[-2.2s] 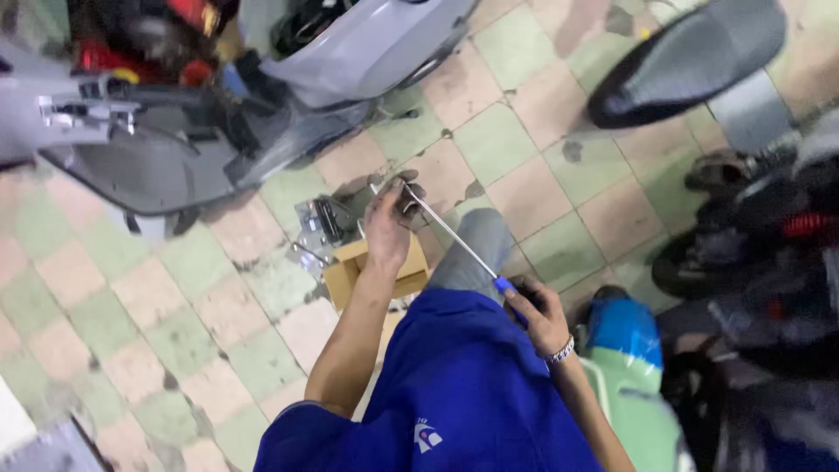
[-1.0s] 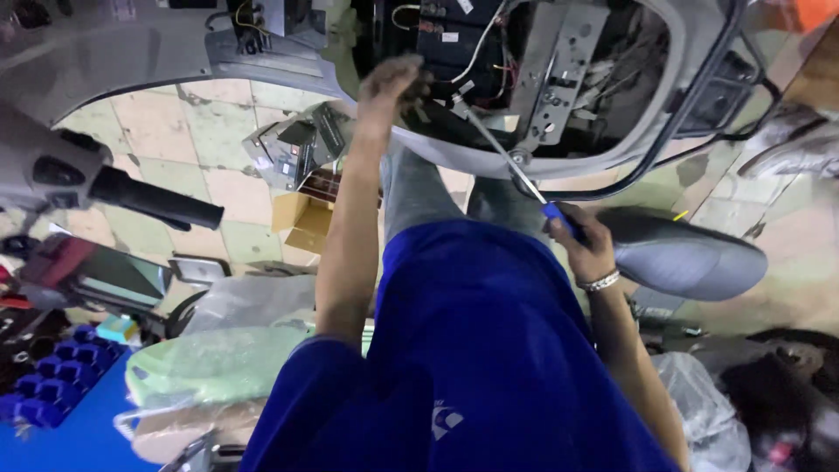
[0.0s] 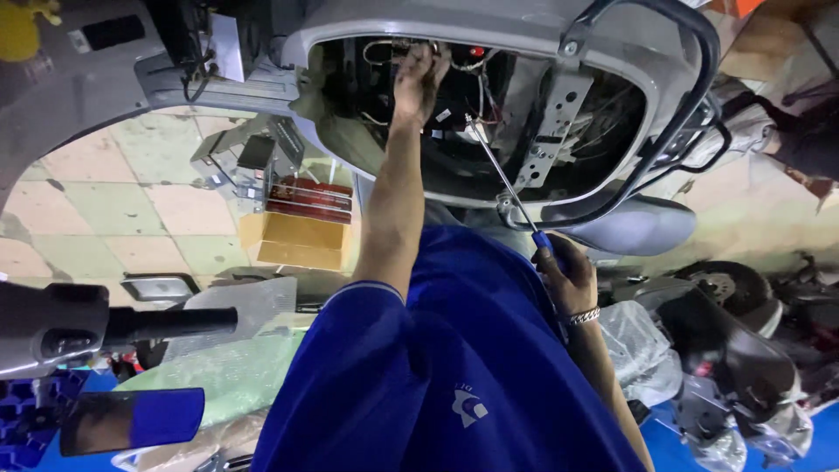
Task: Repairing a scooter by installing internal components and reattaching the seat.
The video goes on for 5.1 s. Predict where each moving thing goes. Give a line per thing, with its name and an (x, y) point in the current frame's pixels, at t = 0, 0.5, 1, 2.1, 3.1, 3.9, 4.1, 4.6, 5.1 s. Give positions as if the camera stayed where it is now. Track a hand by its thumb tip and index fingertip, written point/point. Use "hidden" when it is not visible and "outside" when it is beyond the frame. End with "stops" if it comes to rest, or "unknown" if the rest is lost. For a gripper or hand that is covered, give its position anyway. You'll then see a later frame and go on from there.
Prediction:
blue-handled screwdriver: (518, 203) (520, 195) (521, 200) (527, 193) (514, 132) (503, 105) (505, 103) (506, 107) (510, 109)
left hand: (428, 54)/(427, 54) (468, 57)/(468, 40) (457, 53)/(454, 63) (477, 72)/(470, 63) (456, 73)/(456, 60) (462, 81)/(450, 78) (460, 65)/(460, 62) (476, 57)/(471, 62) (473, 59)/(471, 67)
right hand: (542, 249)/(541, 236) (545, 244)/(543, 236) (545, 246)/(546, 239) (548, 241)/(554, 233) (528, 167)/(539, 163) (512, 138)/(524, 120) (515, 133)/(527, 120) (507, 135)/(520, 116) (515, 143)/(530, 132)

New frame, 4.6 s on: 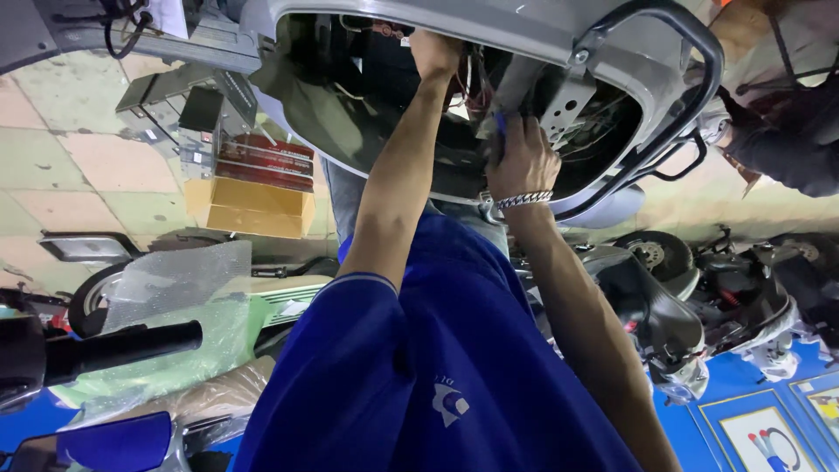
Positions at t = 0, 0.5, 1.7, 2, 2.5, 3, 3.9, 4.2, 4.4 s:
blue-handled screwdriver: (496, 108) (497, 103) (500, 91) (502, 89) (506, 84) (508, 84) (513, 88) (506, 85) (503, 90)
left hand: (459, 25)/(453, 29) (456, 27)/(453, 35) (502, 46)/(506, 49) (477, 53)/(475, 55) (486, 59)/(500, 46) (483, 65)/(494, 31) (480, 64)/(491, 58) (476, 65)/(488, 61) (475, 58)/(474, 57)
right hand: (494, 138)/(510, 119) (499, 142)/(515, 130) (514, 137)/(510, 103) (506, 124)/(539, 92) (511, 115)/(535, 111) (536, 124)/(538, 118) (528, 142)/(538, 130) (511, 114)/(516, 116) (519, 124)/(520, 132)

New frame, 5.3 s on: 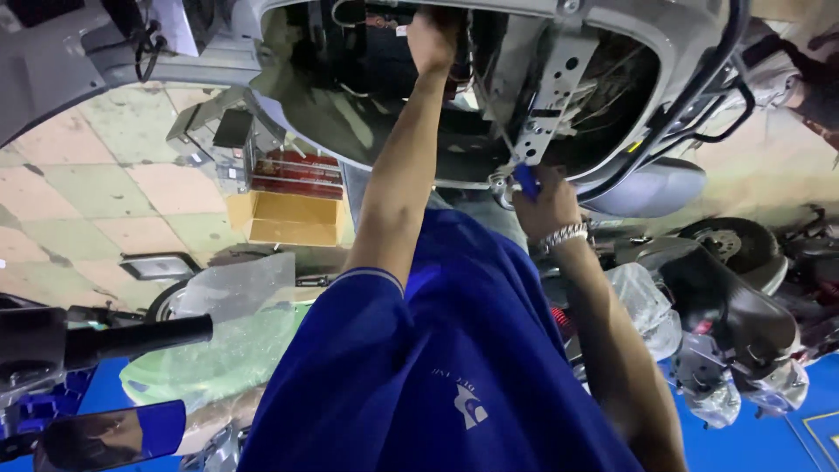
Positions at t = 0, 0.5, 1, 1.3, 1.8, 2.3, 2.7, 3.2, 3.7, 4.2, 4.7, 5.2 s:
blue-handled screwdriver: (509, 144) (486, 153) (459, 178) (315, 192) (318, 153) (286, 163) (233, 69) (206, 32) stops
long perforated metal bracket: hidden hidden hidden (153, 18) (153, 18) outside (134, 43) (259, 155) (343, 245) (460, 169) (484, 177) (471, 167)
black rubber pad: hidden hidden hidden hidden hidden hidden (158, 49) (282, 150) (403, 152) (481, 205) (503, 217) (489, 224)
left hand: (451, 24)/(440, 15) (425, 29)/(430, 20) (464, 25)/(460, 40) (331, 192)/(325, 170) (181, 62)/(156, 73) (181, 9)/(165, 17) (184, 71)/(169, 83) (307, 169)/(281, 182) (384, 301)/(347, 262) (480, 294)/(442, 281) (521, 306)/(477, 315) (511, 290)/(459, 294)
right hand: (518, 191)/(530, 167) (505, 211)/(518, 201) (495, 217)/(502, 227) (369, 223)/(377, 197) (363, 193)/(376, 188) (337, 201)/(350, 195) (260, 93)/(258, 73) (290, 157)/(305, 148) (418, 167)/(419, 147) (473, 207)/(474, 176) (494, 209)/(505, 170) (480, 213)/(478, 173)

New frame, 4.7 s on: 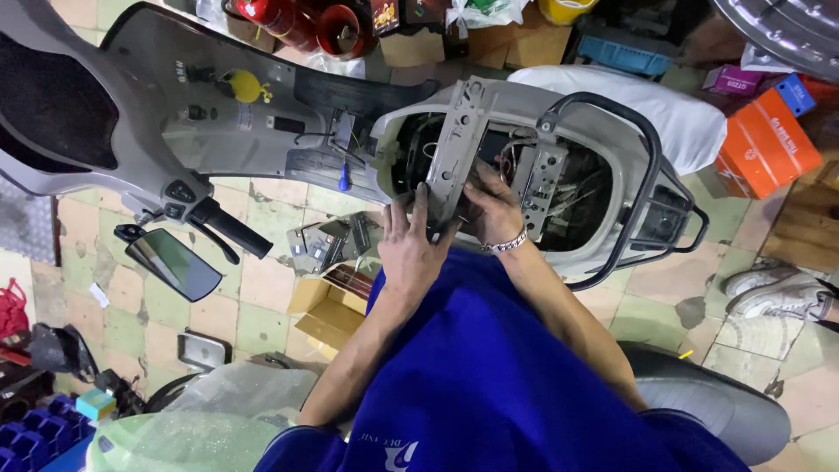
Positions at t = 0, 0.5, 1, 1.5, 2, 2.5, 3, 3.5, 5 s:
long perforated metal bracket: (455, 152) (449, 149) (445, 149) (428, 210) (464, 188) (476, 184) (478, 175) (481, 175) (493, 173)
left hand: (461, 222)/(423, 188) (457, 215)/(417, 181) (451, 222)/(410, 187) (420, 232)/(419, 224) (450, 200)/(447, 200) (451, 200)/(452, 197) (453, 189)/(459, 188) (452, 189)/(456, 188) (470, 185)/(474, 180)
right hand: (461, 183)/(471, 159) (451, 180)/(454, 156) (452, 181)/(454, 155) (428, 218)/(440, 200) (467, 204)/(470, 210) (487, 190)/(491, 188) (476, 186)/(482, 182) (478, 189)/(484, 189) (491, 182)/(499, 181)

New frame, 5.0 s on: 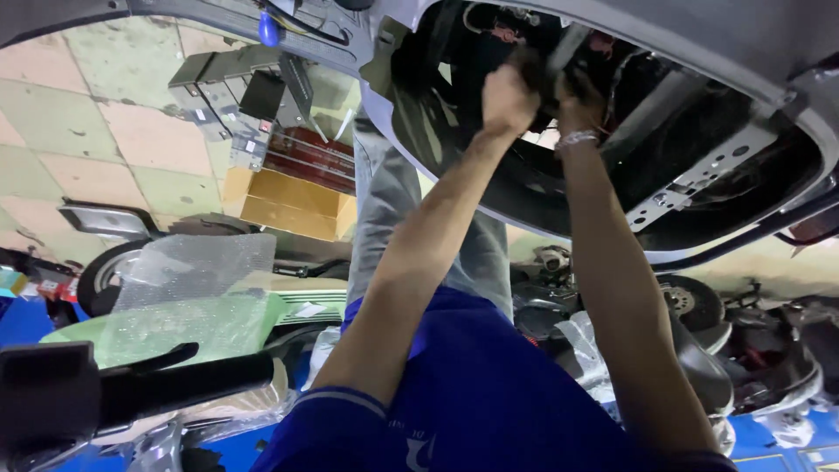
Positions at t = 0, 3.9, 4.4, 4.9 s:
long perforated metal bracket: (565, 52) (500, 57) (509, 57) (524, 52)
left hand: (530, 87)/(537, 71) (500, 101)/(501, 109) (502, 102)/(504, 109) (505, 111)/(509, 117)

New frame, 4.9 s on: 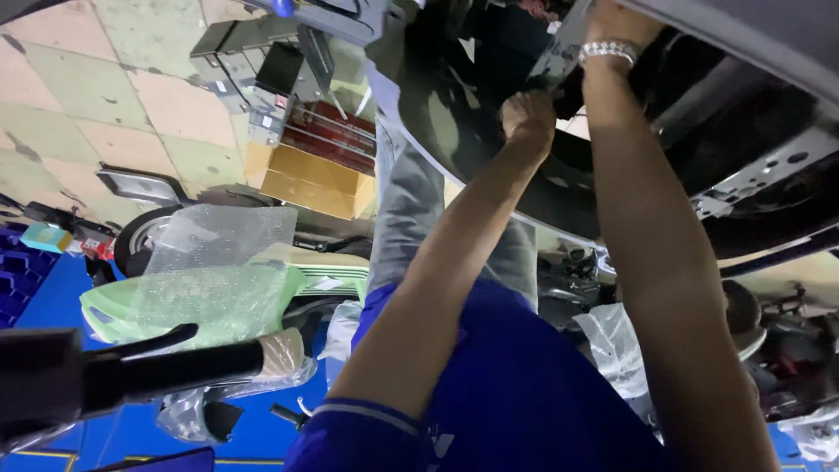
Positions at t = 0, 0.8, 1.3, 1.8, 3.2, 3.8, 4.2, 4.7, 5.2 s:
blue-handled screwdriver: (283, 5) (283, 5) (283, 5) (283, 5) outside (447, 129) (632, 222) (642, 211) (659, 131)
long perforated metal bracket: (561, 50) hidden hidden hidden hidden (602, 29) stops
left hand: (535, 112)/(538, 118) (327, 46)/(245, 41) (242, 17)/(172, 25) outside outside (454, 207)/(452, 213) (577, 114)/(581, 102) (619, 95)/(622, 91) (637, 24)/(633, 23)

